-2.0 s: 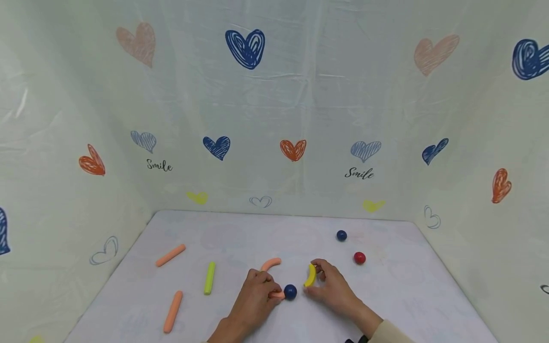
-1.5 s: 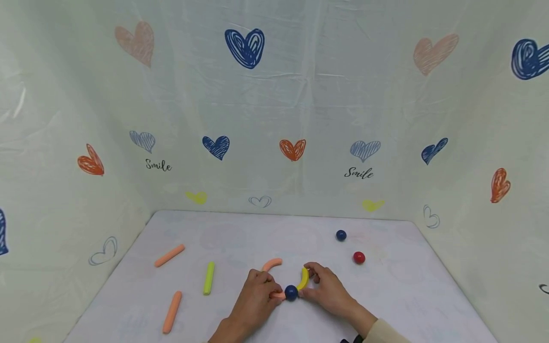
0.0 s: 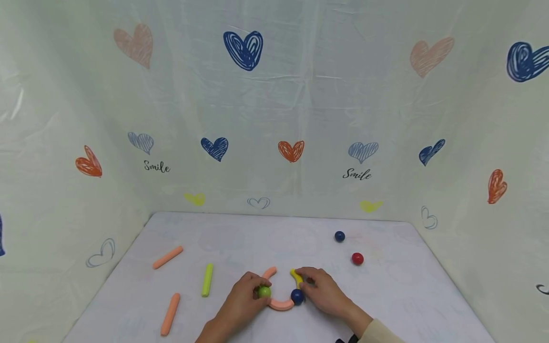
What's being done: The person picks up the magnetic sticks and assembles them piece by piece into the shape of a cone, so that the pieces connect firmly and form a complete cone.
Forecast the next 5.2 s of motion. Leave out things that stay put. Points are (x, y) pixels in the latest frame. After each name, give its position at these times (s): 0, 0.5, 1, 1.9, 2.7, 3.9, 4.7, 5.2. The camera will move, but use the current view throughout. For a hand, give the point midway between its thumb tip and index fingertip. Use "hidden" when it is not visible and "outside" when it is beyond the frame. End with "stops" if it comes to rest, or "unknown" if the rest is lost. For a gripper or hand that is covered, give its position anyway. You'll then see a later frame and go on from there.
red magnetic ball: (358, 258) (358, 258) (358, 258) (358, 258) (357, 258) (348, 255) (302, 258) (283, 267)
left hand: (269, 297) (272, 300) (272, 301) (270, 277) stops
right hand: (294, 282) (294, 281) (294, 281) (297, 280) (352, 256) (348, 259) (299, 262) (279, 271)

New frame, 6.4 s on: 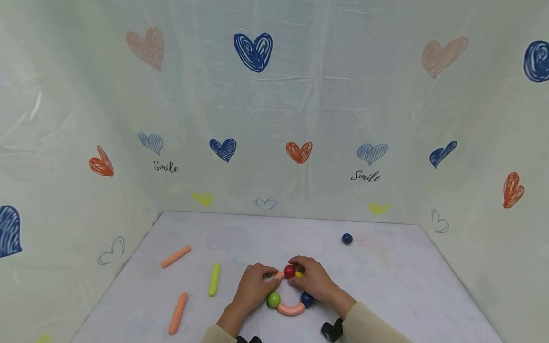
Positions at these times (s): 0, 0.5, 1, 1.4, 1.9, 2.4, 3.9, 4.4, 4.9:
blue magnetic ball: (307, 299) (308, 299) (309, 299) (309, 300) (309, 297) (310, 287) stops
curved peach magnetic stick: (278, 276) (278, 277) (278, 277) (278, 279) (277, 280) (274, 282) (275, 283) (274, 287) (274, 287)
left hand: (277, 280) (277, 281) (278, 281) (277, 287) (279, 306) (282, 308) (282, 307) (245, 281) (222, 275)
right hand: (286, 276) (295, 280) (296, 279) (300, 281) (305, 300) (306, 290) stops

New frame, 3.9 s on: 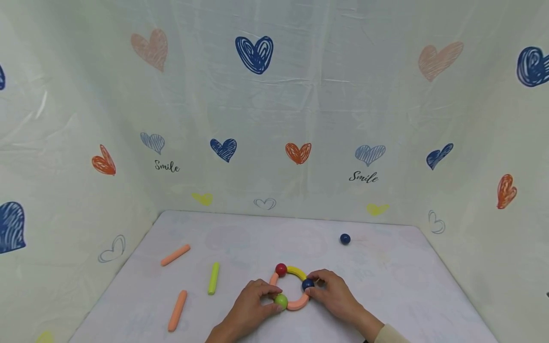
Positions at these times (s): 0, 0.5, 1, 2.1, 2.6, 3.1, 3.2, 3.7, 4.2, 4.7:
straight lime magnetic stick: (214, 278) (214, 278) (214, 277) (223, 275) (238, 262) (267, 253) (272, 253) (281, 254) stops
left hand: (280, 305) (245, 279) (221, 274) (221, 276) (233, 265) (264, 257) (269, 256) (278, 258) (281, 268) (281, 269)

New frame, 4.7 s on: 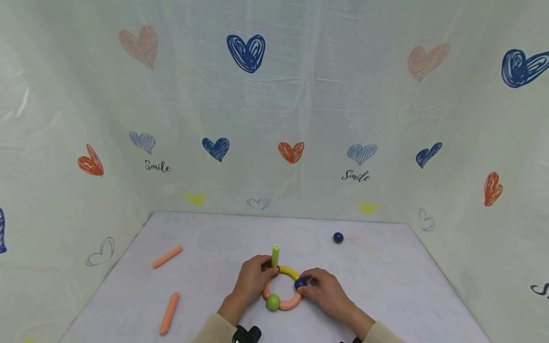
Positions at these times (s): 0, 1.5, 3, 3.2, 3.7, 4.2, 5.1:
blue magnetic ball: (301, 285) (294, 296) stops
green magnetic ball: (273, 302) (262, 289) (262, 284) stops
curved peach magnetic stick: (291, 304) (276, 303) (273, 300) stops
curved peach magnetic stick: (266, 290) (269, 272) stops
straight lime magnetic stick: (275, 255) (285, 253) stops
straight peach magnetic stick: (169, 313) (169, 313) (169, 313) (169, 313) (169, 313) (173, 305) (180, 291)
left hand: (274, 268) (265, 294) (262, 287) (261, 287) (255, 286) (205, 290) (178, 291)
right hand: (295, 288) (290, 300) stops

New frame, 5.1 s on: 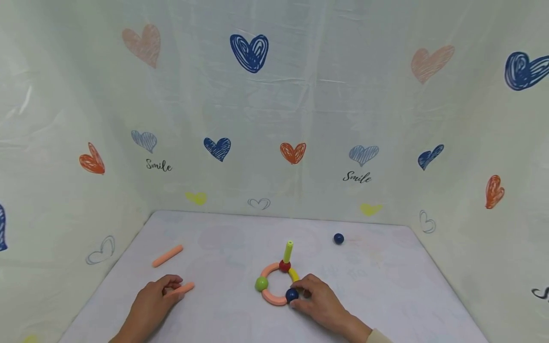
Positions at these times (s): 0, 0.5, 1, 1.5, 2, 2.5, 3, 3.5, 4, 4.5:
blue magnetic ball: (292, 295) (291, 295) (292, 296) (291, 295) (291, 297) (291, 297) (288, 299) (279, 298) stops
green magnetic ball: (262, 284) (261, 284) (262, 284) (262, 284) (264, 284) (264, 283) (263, 279) (265, 271) stops
curved yellow magnetic stick: (294, 275) (294, 275) (294, 276) (294, 275) (294, 276) (295, 276) (295, 280) (295, 285) (294, 289) (294, 291)
curved peach magnetic stick: (273, 300) (273, 300) (273, 299) (272, 299) (272, 299) (272, 298) (270, 297) (265, 290) stops
straight lime magnetic stick: (287, 252) (288, 251) (288, 251) (288, 252) (289, 252) (289, 252) (294, 254) (298, 258) stops
straight peach magnetic stick: (180, 291) (198, 267) (249, 264) (262, 268) (263, 268) (265, 267) (266, 263) (268, 257) stops
left hand: (178, 291) (195, 271) (248, 268) (261, 274) (261, 280) (262, 281) (260, 281) (261, 273) (263, 278) (277, 301)
right hand: (287, 301) (287, 300) (287, 300) (287, 300) (286, 301) (285, 301) (284, 305) (285, 303) (297, 283) (289, 272)

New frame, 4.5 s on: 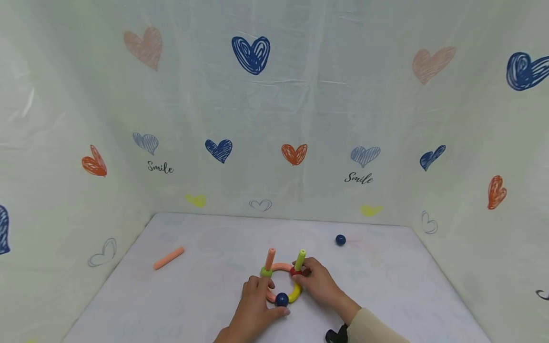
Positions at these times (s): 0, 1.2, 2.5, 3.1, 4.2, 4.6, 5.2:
blue magnetic ball: (281, 300) (269, 291) stops
green magnetic ball: (266, 272) (278, 263) stops
red magnetic ball: (295, 272) (298, 283) stops
curved yellow magnetic stick: (296, 293) (286, 298) stops
curved peach magnetic stick: (269, 293) (267, 273) (266, 274) (266, 274) (267, 274) (267, 274) (267, 269)
curved peach magnetic stick: (281, 267) (292, 268) stops
straight lime magnetic stick: (300, 260) (304, 273) stops
straight peach magnetic stick: (269, 258) (281, 252) stops
straight peach magnetic stick: (169, 258) (169, 258) (172, 256) (171, 256) (219, 254) (258, 272) (270, 276)
left hand: (279, 303) (269, 294) (161, 255) (161, 259) (216, 258) (258, 276) (271, 288)
right hand: (291, 273) (295, 289) stops

